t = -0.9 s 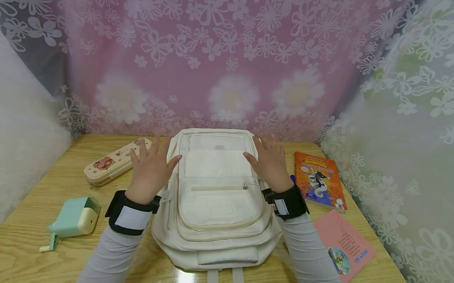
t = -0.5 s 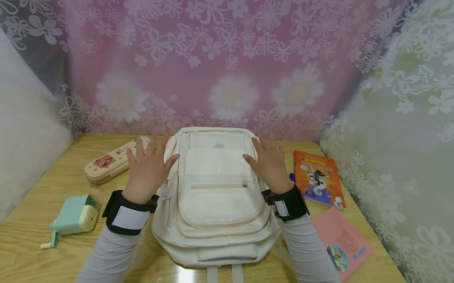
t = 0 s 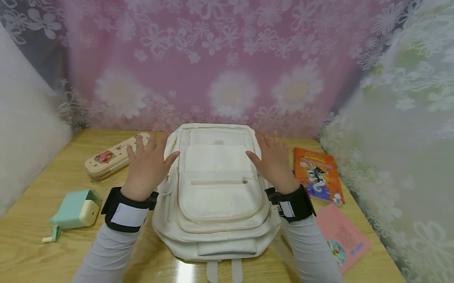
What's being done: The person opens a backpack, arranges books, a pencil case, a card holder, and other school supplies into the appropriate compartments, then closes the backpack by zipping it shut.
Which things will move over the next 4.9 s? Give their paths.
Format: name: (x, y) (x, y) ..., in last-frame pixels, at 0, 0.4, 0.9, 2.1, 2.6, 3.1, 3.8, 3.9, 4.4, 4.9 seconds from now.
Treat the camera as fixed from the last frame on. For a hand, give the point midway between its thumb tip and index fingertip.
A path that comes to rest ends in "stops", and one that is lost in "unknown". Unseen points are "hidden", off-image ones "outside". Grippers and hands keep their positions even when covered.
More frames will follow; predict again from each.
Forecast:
left hand: (177, 142) (196, 191) (210, 231) (218, 206) (215, 200) (218, 201) (222, 209) (223, 211) (214, 227) (203, 219)
right hand: (256, 143) (251, 182) (238, 231) (279, 202) (283, 206) (227, 222) (242, 205) stops

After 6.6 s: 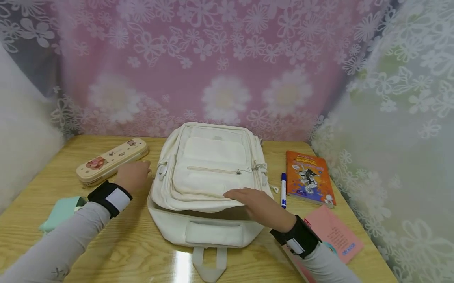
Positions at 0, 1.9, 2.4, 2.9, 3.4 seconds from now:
orange cartoon book: (309, 177) (309, 177) (311, 174) (305, 150) (299, 145)
left hand: (150, 172) (206, 187) (206, 188) (206, 189) (207, 181)

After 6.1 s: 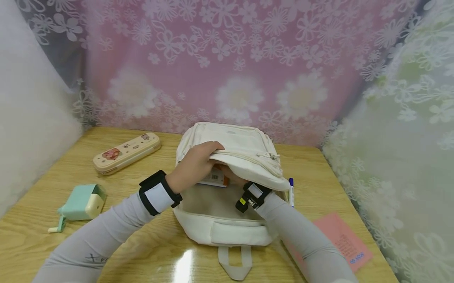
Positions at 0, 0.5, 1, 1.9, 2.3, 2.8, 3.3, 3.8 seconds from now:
orange cartoon book: hidden (210, 180) (223, 176) (220, 181) stops
pink notebook: (339, 243) (339, 243) (339, 243) (339, 243) (321, 254) (325, 254) (335, 243) (288, 227)
left hand: (225, 155) (227, 155) (228, 154) (225, 164) (225, 165) (226, 165) (229, 164) (229, 155)

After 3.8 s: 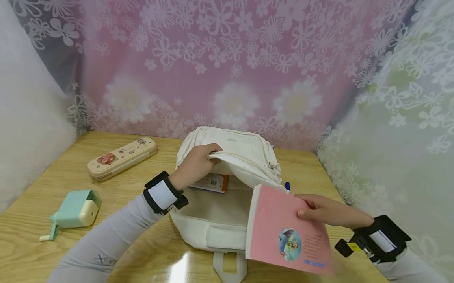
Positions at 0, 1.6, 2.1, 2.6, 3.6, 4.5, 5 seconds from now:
left hand: (227, 159) (225, 161) (230, 161) (229, 173) (188, 176) (180, 181) (175, 196)

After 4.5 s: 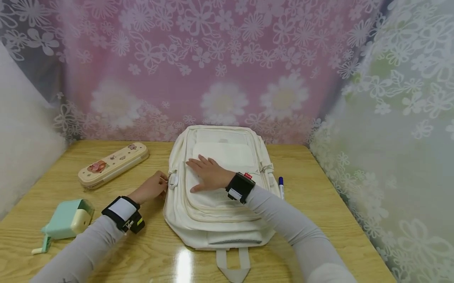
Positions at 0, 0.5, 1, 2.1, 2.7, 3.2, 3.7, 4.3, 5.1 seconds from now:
left hand: (172, 183) (167, 199) (166, 226) (182, 238) (172, 211) (182, 208) (181, 206) unknown

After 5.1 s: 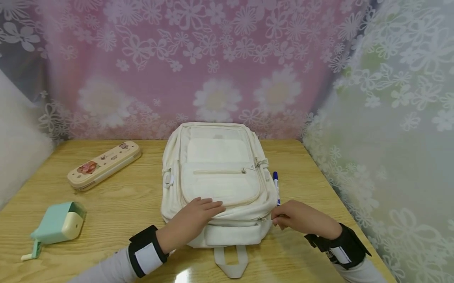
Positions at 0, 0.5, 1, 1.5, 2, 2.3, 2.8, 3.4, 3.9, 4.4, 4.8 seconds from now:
left hand: (221, 213) (215, 214) (213, 219) (212, 199) (225, 158) (247, 159) (254, 166) (253, 169) (257, 173) (248, 213) (243, 220)
right hand: (278, 224) (289, 196) (273, 175) (266, 164) (267, 170) (271, 173) (271, 191) (257, 235) (250, 229) (256, 212) (253, 210)

